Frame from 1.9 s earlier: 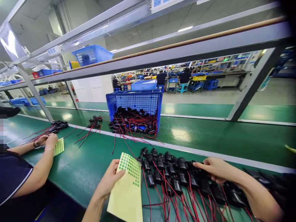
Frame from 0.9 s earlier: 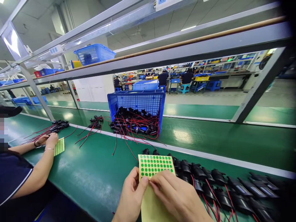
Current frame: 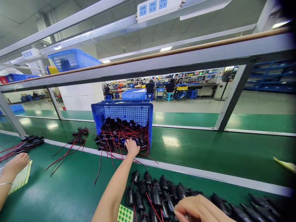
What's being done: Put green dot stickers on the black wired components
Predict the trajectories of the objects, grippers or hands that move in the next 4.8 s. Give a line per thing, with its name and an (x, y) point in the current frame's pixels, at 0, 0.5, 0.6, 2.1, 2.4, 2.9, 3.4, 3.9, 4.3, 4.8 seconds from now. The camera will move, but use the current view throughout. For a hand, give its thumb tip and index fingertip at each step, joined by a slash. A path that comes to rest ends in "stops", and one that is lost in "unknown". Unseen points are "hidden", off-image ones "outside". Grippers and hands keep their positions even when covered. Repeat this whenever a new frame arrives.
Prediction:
black wired component: (131, 144) (140, 179) (144, 213) outside outside outside outside outside stops
left hand: (141, 141)/(138, 138) (148, 179)/(141, 162) (149, 221)/(150, 201) outside outside outside outside outside outside outside

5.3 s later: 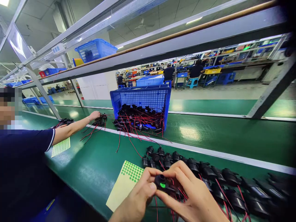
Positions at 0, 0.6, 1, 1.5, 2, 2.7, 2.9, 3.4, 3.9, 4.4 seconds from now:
yellow sheet of green dot stickers: (126, 189) (126, 189) (126, 189) (126, 189) (126, 189) (126, 189) (126, 189) (128, 192) (133, 192) (154, 194)
black wired component: (162, 183) (156, 172) (155, 178) (161, 189) (167, 197) (176, 184) (194, 163) (178, 158) hidden hidden
green dot sticker: (163, 185) (159, 179) (157, 175) (167, 191) (174, 187) (184, 182) hidden hidden hidden hidden
left hand: (156, 185)/(164, 179) (150, 165)/(162, 170) (166, 190)/(151, 173) (162, 195)/(150, 182) (164, 201)/(162, 189) (178, 221)/(169, 189) unknown
right hand: (162, 183)/(162, 179) (165, 165)/(160, 174) (164, 178)/(156, 164) (170, 198)/(167, 183) (169, 196)/(166, 189) (177, 183)/(173, 177) (186, 155)/(198, 165) (177, 158)/(185, 160) (161, 166)/(161, 170) (153, 181)/(148, 184)

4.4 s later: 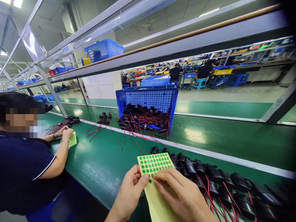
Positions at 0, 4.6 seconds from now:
yellow sheet of green dot stickers: (162, 190) (134, 180)
left hand: (150, 173)/(153, 172) (177, 205)/(165, 187)
right hand: (160, 179)/(154, 181) (174, 193)/(164, 180)

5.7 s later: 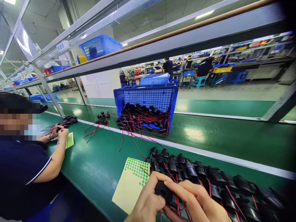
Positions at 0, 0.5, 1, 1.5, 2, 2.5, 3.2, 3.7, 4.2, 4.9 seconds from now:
yellow sheet of green dot stickers: (131, 185) (131, 185) (131, 185) (131, 185) (131, 185) (131, 185) (131, 185) (131, 185) (122, 184) hidden
black wired component: (164, 192) (165, 192) (164, 191) (164, 191) (164, 183) (162, 182) (170, 197) (186, 164) hidden hidden
green dot sticker: hidden hidden (161, 196) (164, 199) (164, 186) (169, 192) (178, 202) hidden hidden hidden
left hand: (166, 201)/(172, 188) (169, 200)/(172, 187) (166, 202)/(170, 188) (165, 194)/(174, 188) (158, 180)/(172, 182) (155, 171)/(172, 181) (174, 216)/(165, 187) unknown

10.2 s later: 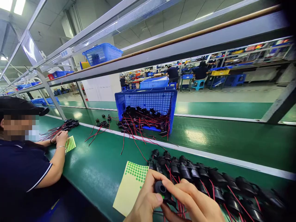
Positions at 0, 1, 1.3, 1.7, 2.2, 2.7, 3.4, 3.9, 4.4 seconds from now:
black wired component: (163, 191) (161, 192) (161, 192) (162, 188) (161, 189) (163, 182) (164, 189) (173, 192) (213, 168)
green dot sticker: (163, 197) hidden hidden hidden hidden hidden (168, 188) (180, 192) hidden
left hand: (162, 197)/(167, 186) (163, 203)/(167, 189) (163, 201)/(167, 189) (161, 194)/(166, 186) (160, 192)/(163, 185) (160, 177)/(166, 178) (165, 198)/(156, 185) (176, 213)/(164, 181) (140, 181)/(142, 173)

